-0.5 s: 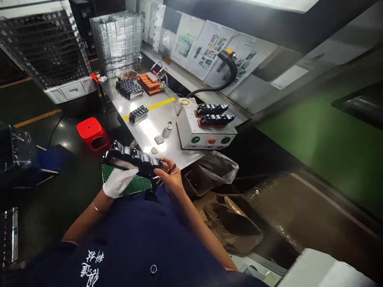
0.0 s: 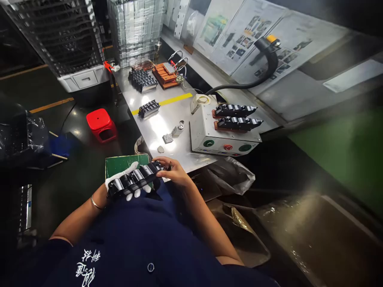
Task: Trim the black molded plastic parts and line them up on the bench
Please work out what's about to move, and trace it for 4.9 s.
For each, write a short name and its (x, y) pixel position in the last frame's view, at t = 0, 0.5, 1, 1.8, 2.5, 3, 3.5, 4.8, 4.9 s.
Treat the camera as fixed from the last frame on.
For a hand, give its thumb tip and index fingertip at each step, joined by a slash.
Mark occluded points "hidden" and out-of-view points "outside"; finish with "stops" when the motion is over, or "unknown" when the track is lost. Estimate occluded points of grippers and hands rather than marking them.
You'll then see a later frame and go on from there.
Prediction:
black molded plastic part: (136, 179) (128, 154) (125, 156) (123, 155) (125, 157) (126, 158) (125, 153) (123, 157) (123, 159)
slim trimming knife: (168, 167) (154, 166) (145, 170) (144, 178) (139, 169) (162, 159) (141, 172) (153, 157) (156, 156)
left hand: (136, 163)/(147, 175) (128, 149)/(131, 146) (133, 158)/(132, 150) (122, 146)/(127, 148) unknown
right hand: (155, 173)/(152, 160) (153, 166)/(151, 162) (143, 174)/(143, 174) (144, 167)/(144, 170) (138, 170)/(139, 171) (154, 158)/(157, 159) (128, 184)/(141, 178) (139, 155)/(140, 159) (138, 157)/(142, 160)

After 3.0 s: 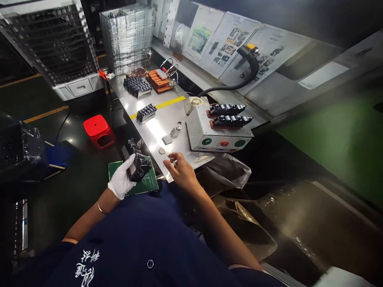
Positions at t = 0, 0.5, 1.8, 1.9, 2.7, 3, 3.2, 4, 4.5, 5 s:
black molded plastic part: (136, 162) (137, 157) (134, 161) (134, 163) (122, 154) (126, 155) (126, 156) (130, 160) (131, 161) (133, 164)
slim trimming knife: (172, 160) (156, 174) (166, 159) (168, 158) (180, 163) (158, 154) (154, 157) (157, 161) (157, 162) (165, 154)
left hand: (134, 156)/(139, 155) (140, 158)/(142, 157) (129, 155)/(132, 152) (128, 156)/(131, 153) (122, 153)/(126, 146) (123, 155)/(129, 145) (123, 156)/(127, 145) (127, 155)/(132, 147) (129, 159)/(134, 149) (132, 164)/(136, 153)
right hand: (164, 159)/(166, 161) (145, 188)/(155, 181) (153, 158)/(152, 162) (151, 159)/(154, 162) (165, 164)/(171, 171) (157, 154)/(150, 161) (151, 157)/(145, 160) (155, 163)/(148, 162) (157, 163)/(149, 162) (162, 153)/(156, 157)

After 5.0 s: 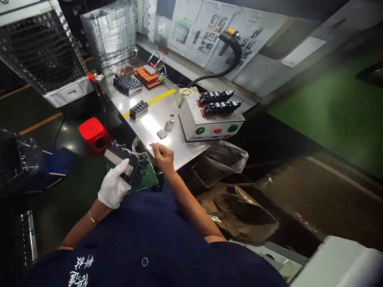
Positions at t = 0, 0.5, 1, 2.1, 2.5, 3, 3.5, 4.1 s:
black molded plastic part: (124, 161) (122, 159) (119, 162) (111, 156) (110, 155) (110, 155) (126, 155) (126, 156)
slim trimming knife: (155, 147) (146, 158) (151, 154) (144, 154) (157, 162) (156, 164) stops
left hand: (123, 161)/(126, 150) (121, 158)/(124, 149) (121, 161)/(121, 151) (124, 157)/(120, 147) (126, 156)/(125, 155) (127, 156)/(127, 156) (135, 156)/(135, 157) (137, 158)/(136, 159)
right hand: (152, 147)/(147, 152) (145, 159)/(138, 160) (150, 148)/(145, 153) (146, 154)/(143, 153) (144, 157)/(142, 161) (141, 158)/(142, 166) (146, 167)/(154, 171) (146, 171)/(157, 176)

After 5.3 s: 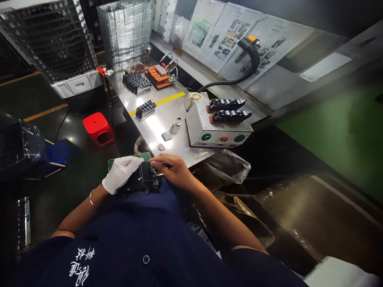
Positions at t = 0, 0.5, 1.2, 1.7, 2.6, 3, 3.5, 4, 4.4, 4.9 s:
black molded plastic part: (141, 179) (144, 186) (141, 177) (141, 177) (142, 180) (143, 183) (139, 182) stops
slim trimming knife: (157, 162) (156, 165) (153, 163) (153, 164) (159, 171) (162, 175) (157, 177) stops
left hand: (143, 160)/(143, 163) (149, 169)/(150, 173) (141, 159)/(140, 165) (142, 159)/(140, 166) (143, 161)/(138, 168) (146, 168)/(140, 174) (142, 163)/(138, 170) (139, 162)/(137, 170) (139, 162)/(137, 170) (137, 158)/(136, 167)
right hand: (152, 162)/(148, 163) (150, 166)/(148, 167) (151, 162)/(150, 170) (151, 163)/(152, 172) (155, 169)/(161, 180) (161, 185)/(163, 190) (148, 187)/(164, 182) (147, 186)/(160, 182) (148, 186)/(157, 178) (149, 178)/(157, 175)

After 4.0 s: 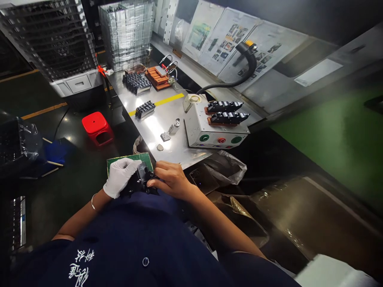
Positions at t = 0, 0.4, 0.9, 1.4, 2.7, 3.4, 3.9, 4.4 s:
slim trimming knife: (156, 175) (158, 176) (157, 174) (154, 162) (154, 170) (153, 177) (159, 172) (157, 173)
left hand: (139, 161)/(137, 169) (140, 161)/(137, 169) (138, 157)/(136, 166) (137, 147)/(137, 159) (137, 149)/(133, 162) (141, 152)/(138, 163) (139, 154)/(134, 167) (140, 157)/(135, 168)
right hand: (147, 184)/(159, 181) (148, 184)/(157, 177) (150, 177)/(157, 174) (156, 161)/(154, 167) (151, 170)/(163, 181) (145, 186)/(153, 183) (152, 176)/(155, 172) (152, 179)/(160, 179)

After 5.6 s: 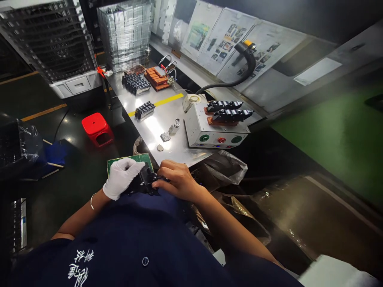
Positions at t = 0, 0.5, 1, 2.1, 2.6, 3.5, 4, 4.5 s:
black molded plastic part: (142, 181) (142, 180) (142, 178) (137, 174) (139, 165) (144, 155) (164, 157) (173, 157)
slim trimming knife: (158, 177) (159, 176) (163, 171) (161, 169) (157, 160) (161, 160) (180, 169) (190, 160)
left hand: (142, 163)/(137, 171) (143, 162)/(137, 171) (140, 158)/(136, 168) (135, 142)/(138, 153) (129, 142)/(131, 154) (150, 159)/(149, 155) (157, 131)/(164, 134) (177, 154)/(175, 154)
right hand: (152, 184)/(160, 181) (151, 185)/(162, 180) (152, 179)/(158, 172) (159, 161)/(157, 166) (153, 159)/(153, 159) (154, 163)/(150, 156) (173, 165)/(169, 164) (184, 158)/(181, 162)

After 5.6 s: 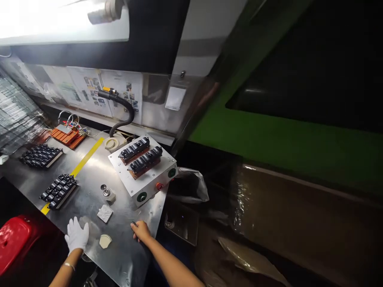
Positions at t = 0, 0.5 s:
slim trimming knife: (136, 226) (126, 277)
right hand: (131, 225)/(133, 231) outside

